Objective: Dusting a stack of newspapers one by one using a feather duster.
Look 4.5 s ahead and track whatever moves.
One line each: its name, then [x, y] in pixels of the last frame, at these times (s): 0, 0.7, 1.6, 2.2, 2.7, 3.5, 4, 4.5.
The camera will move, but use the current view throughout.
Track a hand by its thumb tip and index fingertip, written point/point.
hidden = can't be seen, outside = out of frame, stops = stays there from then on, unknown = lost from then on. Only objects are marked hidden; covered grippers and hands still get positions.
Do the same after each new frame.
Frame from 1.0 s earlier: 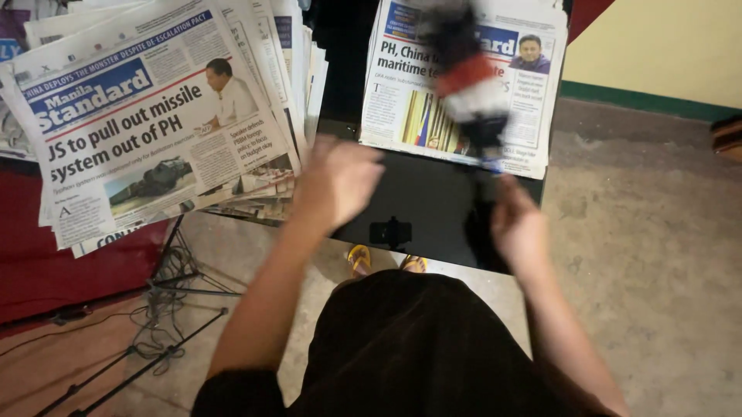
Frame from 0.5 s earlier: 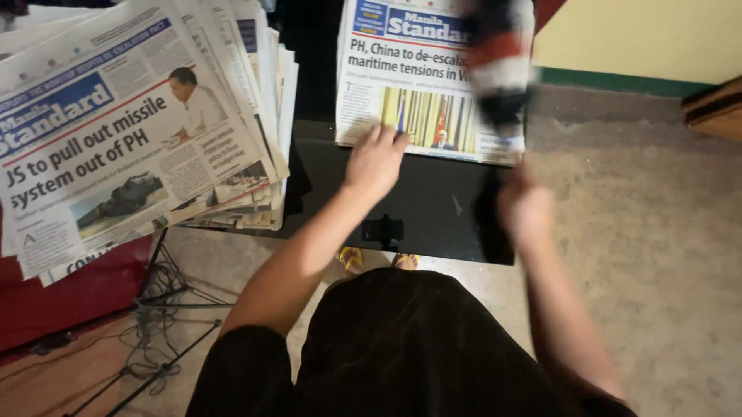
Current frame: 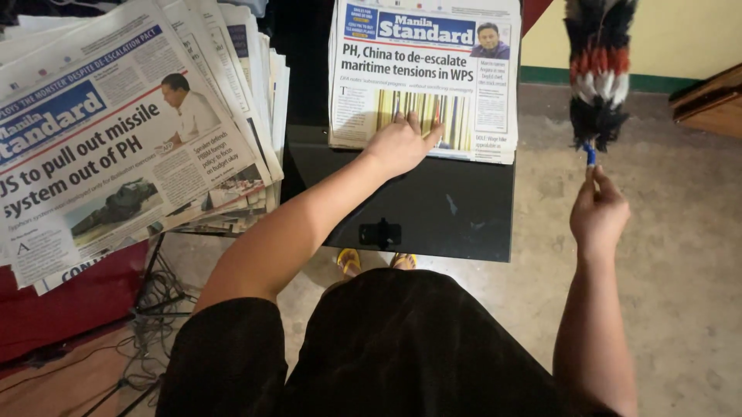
striped feather duster: [599, 63] [645, 53] [437, 74] [473, 76] [474, 81] [359, 98] [575, 51] [628, 55]
newspaper with 'PH, China to de-escalate' headline: [424, 74] [413, 50] [414, 97] [132, 97] [98, 131] [116, 142] stops
newspaper with 'Not only one POGO fixer' headline: hidden [416, 79] [416, 79] [416, 79] [416, 79] [416, 79] [416, 79] [415, 53]
left hand: [420, 138]/[438, 118] [384, 77]/[388, 74] [380, 153]/[391, 152] [141, 92]/[151, 81] [204, 180]/[214, 157] [379, 174]/[369, 148] [440, 164]/[446, 123] [389, 72]/[397, 74]
right hand: [590, 173]/[597, 168] [605, 191]/[613, 178] [493, 199]/[488, 196] [507, 183]/[510, 173] [506, 191]/[511, 176] [442, 188]/[441, 187] [578, 176]/[585, 164] [589, 187]/[590, 176]

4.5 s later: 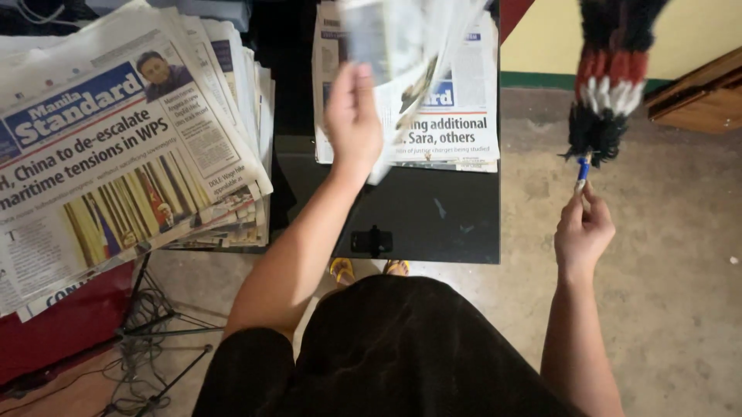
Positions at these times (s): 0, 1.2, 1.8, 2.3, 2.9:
striped feather duster: [611, 67] [483, 74] [461, 87] [345, 124] [430, 94]
newspaper with 'Not only one POGO fixer' headline: [406, 64] [326, 76] [91, 137] [119, 151] [119, 151]
left hand: [380, 82]/[389, 84] [289, 92]/[295, 71] [219, 196]/[214, 153] [371, 180]/[356, 162] [374, 171]/[359, 148]
right hand: [577, 194]/[578, 183] [515, 180]/[515, 172] [498, 191]/[503, 177] [430, 202]/[425, 187] [489, 189]/[487, 184]

